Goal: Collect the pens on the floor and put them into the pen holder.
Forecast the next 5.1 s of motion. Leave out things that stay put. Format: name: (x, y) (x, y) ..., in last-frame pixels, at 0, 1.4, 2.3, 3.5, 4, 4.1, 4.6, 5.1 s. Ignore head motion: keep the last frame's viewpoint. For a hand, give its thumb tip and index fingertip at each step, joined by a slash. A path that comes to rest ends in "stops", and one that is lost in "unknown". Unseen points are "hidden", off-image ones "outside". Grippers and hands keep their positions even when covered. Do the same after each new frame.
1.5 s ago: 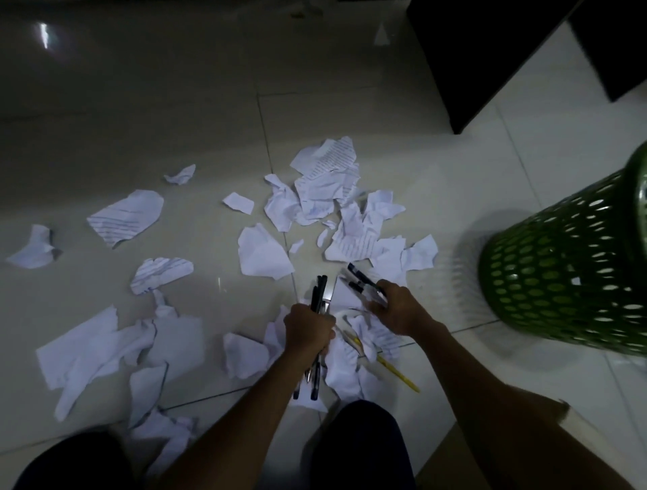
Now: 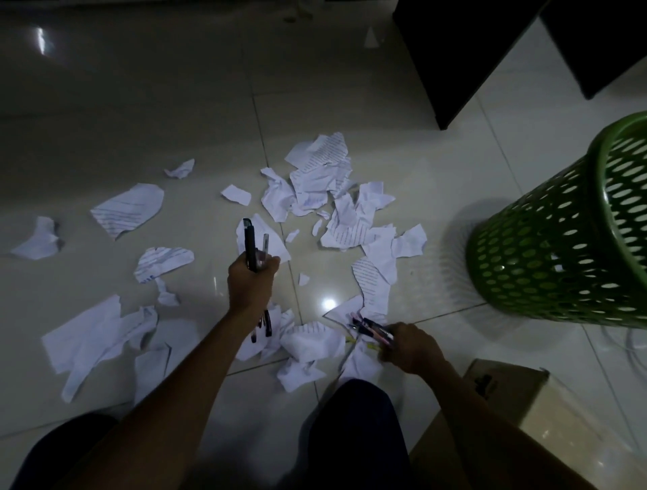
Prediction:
bunch of black pens: (256, 278) (204, 308) (133, 343) outside (12, 295) outside hidden hidden
bunch of assorted pens with yellow pencil: (381, 334) (255, 306) (232, 301) (130, 282) (172, 234) (169, 221) hidden hidden
left hand: (275, 259)/(270, 263) (234, 272)/(217, 291) (147, 298)/(160, 314) (29, 283)/(5, 304) (36, 238)/(26, 265) (1, 216)/outside unknown
right hand: (379, 355)/(386, 329) (237, 309)/(241, 320) (200, 283)/(219, 297) (86, 250)/(111, 273) (122, 212)/(152, 235) (116, 191)/(148, 219) unknown

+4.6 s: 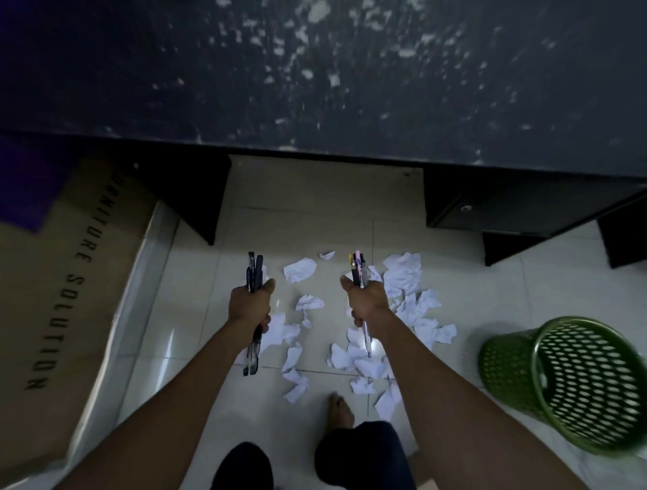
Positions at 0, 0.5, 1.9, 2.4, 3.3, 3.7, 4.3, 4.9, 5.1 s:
bunch of black pens: (253, 313) (217, 273) outside outside outside outside outside outside outside
bunch of assorted pens with yellow pencil: (362, 297) (333, 253) outside outside outside outside outside outside outside
left hand: (273, 282)/(263, 299) (242, 227)/(223, 243) outside outside outside outside outside outside outside
right hand: (343, 278)/(351, 292) (302, 216)/(314, 237) outside outside outside outside outside outside outside

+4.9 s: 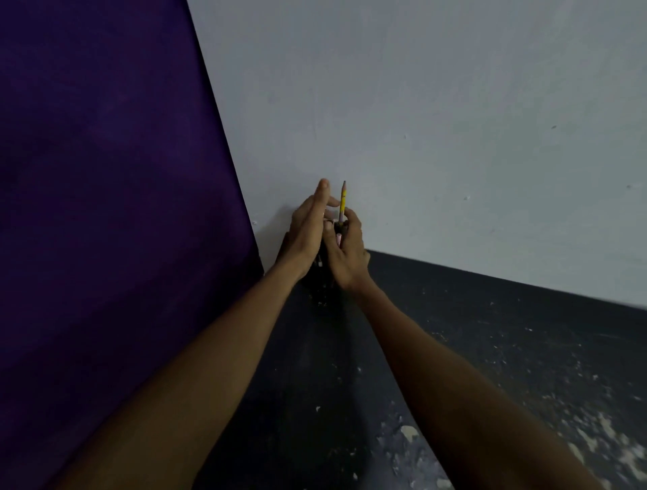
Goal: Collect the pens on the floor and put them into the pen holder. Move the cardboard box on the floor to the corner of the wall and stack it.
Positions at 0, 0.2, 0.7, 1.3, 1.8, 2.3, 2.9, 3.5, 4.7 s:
left hand: (324, 181)/(341, 203) (328, 193)/(332, 191) (314, 183)/(318, 192) (285, 262)/(285, 257) (320, 382)/(319, 358) outside outside outside unknown
right hand: (325, 222)/(341, 208) (326, 228)/(337, 215) (341, 227)/(357, 223) (337, 269)/(353, 286) (375, 386)/(391, 402) outside outside outside unknown

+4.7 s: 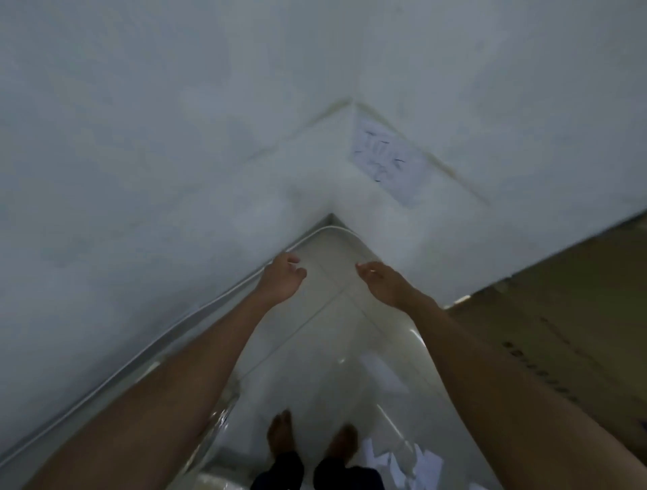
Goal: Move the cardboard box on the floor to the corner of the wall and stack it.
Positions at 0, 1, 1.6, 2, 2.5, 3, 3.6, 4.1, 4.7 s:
brown cardboard box with half-white top: hidden (142, 440) (142, 440) (142, 440) (139, 443) (155, 433) (139, 449) (137, 447) (145, 465)
left hand: (302, 271)/(297, 262) (174, 367)/(171, 363) (121, 482)/(119, 480) outside outside outside outside outside outside
right hand: (354, 266)/(359, 275) (226, 305)/(236, 306) (160, 382)/(182, 369) (87, 438)/(116, 415) (88, 418)/(103, 396) (106, 416)/(126, 398) (119, 419)/(145, 404) (125, 413)/(142, 403) (130, 413)/(159, 403)

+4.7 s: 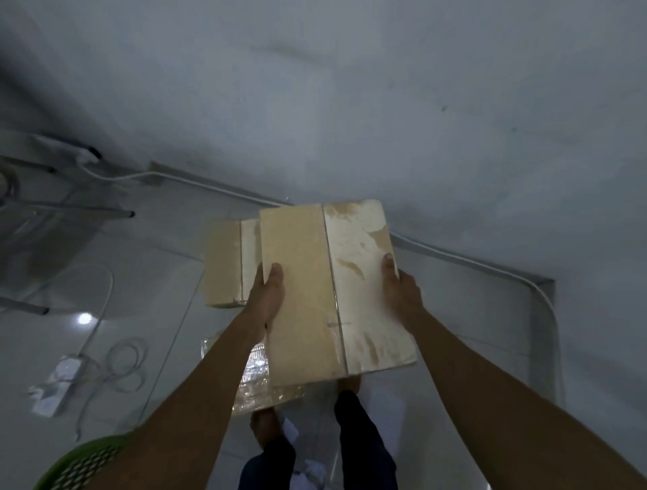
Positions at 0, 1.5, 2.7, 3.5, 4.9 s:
brown cardboard box with half-white top: (335, 291) (598, 378) (606, 373) (511, 336) (512, 324)
left hand: (276, 260)/(268, 261) (600, 339)/(544, 312) (594, 337)/(573, 317) (508, 319)/(495, 306) (504, 310)/(493, 300)
right hand: (390, 254)/(385, 267) outside outside (545, 350)/(544, 358) (532, 346)/(541, 356)

